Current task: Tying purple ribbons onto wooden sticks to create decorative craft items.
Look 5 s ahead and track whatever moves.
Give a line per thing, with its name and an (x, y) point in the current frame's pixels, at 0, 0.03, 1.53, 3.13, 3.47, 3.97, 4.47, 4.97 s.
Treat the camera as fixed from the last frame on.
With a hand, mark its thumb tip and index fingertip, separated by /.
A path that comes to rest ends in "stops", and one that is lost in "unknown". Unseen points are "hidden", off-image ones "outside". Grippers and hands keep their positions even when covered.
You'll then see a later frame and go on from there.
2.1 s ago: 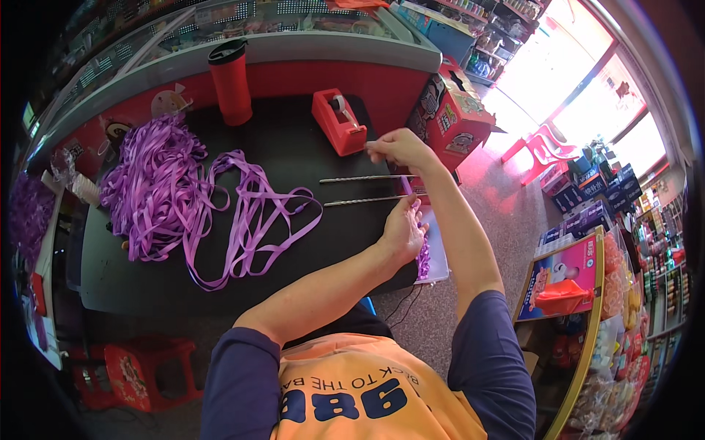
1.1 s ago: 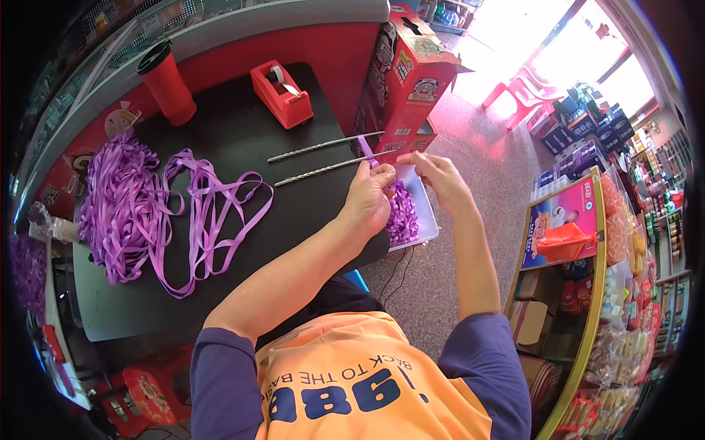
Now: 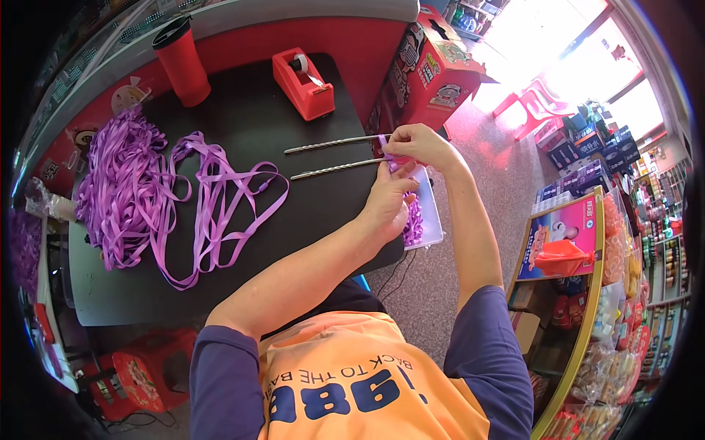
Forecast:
purple ribbon: (388, 155) (388, 155) (385, 157) (386, 157) (385, 155) (389, 156) (388, 155) (379, 142)
left hand: (418, 180)/(403, 152) (418, 180)/(402, 152) (413, 185)/(402, 157) (412, 186)/(403, 158) (414, 193)/(398, 156) (418, 192)/(396, 154) (417, 188)/(402, 154) (404, 189)/(400, 160)
right hand: (387, 148)/(394, 152) (387, 149)/(394, 151) (389, 150)/(380, 153) (392, 154)/(385, 156) (394, 145)/(401, 147) (392, 149)/(395, 150) (390, 147)/(393, 154) (381, 132)/(376, 132)

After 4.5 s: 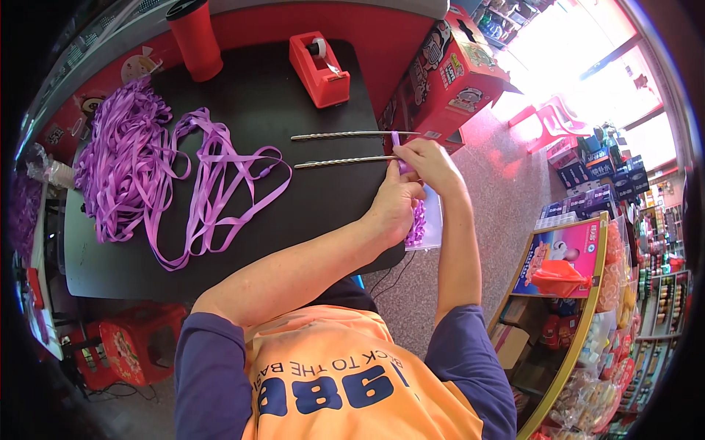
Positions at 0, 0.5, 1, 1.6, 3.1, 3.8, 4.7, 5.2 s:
purple ribbon: (399, 154) (390, 139) (408, 147) (400, 145) hidden hidden hidden hidden
purple ribbon: hidden hidden hidden hidden (178, 146) (380, 189) (425, 126) (395, 138)
left hand: (424, 192)/(413, 154) (411, 191)/(411, 161) (401, 186)/(377, 134) (396, 185)/(372, 135) (305, 330)/(310, 308) (358, 172)/(373, 165) (418, 114)/(422, 109) (394, 128)/(391, 124)
right hand: (401, 146)/(404, 154) (394, 129)/(389, 129) (410, 131)/(401, 132) (400, 143)/(394, 131) (169, 141)/(176, 132) (485, 179)/(436, 179) (435, 140)/(424, 141) (400, 142)/(389, 142)

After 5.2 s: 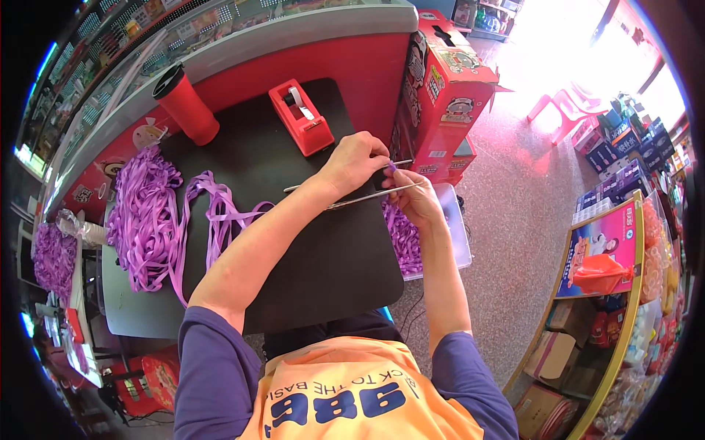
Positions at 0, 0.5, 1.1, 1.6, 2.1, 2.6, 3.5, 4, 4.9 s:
purple ribbon: (391, 168) (389, 171) (385, 181) (385, 181) (384, 189) (382, 190) (377, 198) (380, 201) (410, 244)
right hand: (399, 171)/(388, 172) (392, 173)/(383, 174) (399, 172)/(396, 169) (387, 176)/(385, 169) (396, 214)/(396, 210) (384, 214)/(382, 209) (377, 229)/(379, 225) (382, 256)/(382, 253) (441, 360)/(441, 336)

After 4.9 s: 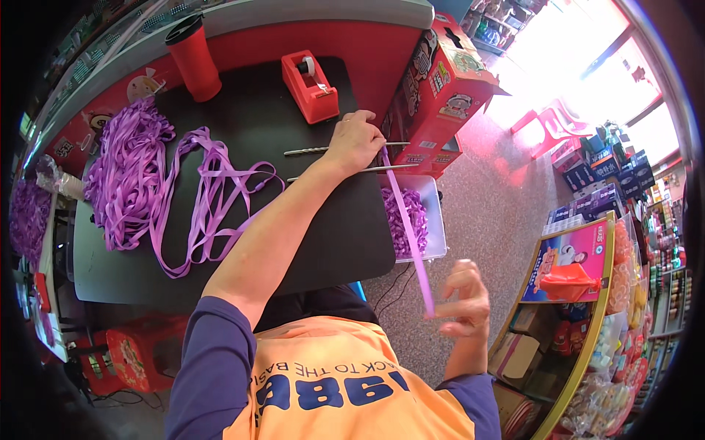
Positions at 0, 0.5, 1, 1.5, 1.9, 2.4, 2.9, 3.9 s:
purple ribbon: (404, 220) (406, 100) (383, 151) (386, 175) (393, 186) (396, 139) (387, 159) (391, 160)
left hand: (382, 141)/(379, 142) (378, 148)/(380, 144) (376, 150)/(379, 140) (375, 149)/(381, 144) (376, 149)/(381, 144) (377, 151)/(378, 145) (378, 150)/(379, 146) (406, 171)/(427, 179)
right hand: (432, 334)/(431, 311) (457, 30)/(416, 33) (378, 89)/(362, 99) (400, 233)/(387, 233) (440, 246)/(409, 238) (438, 95)/(399, 104) (398, 145)/(384, 152) (419, 145)/(395, 170)

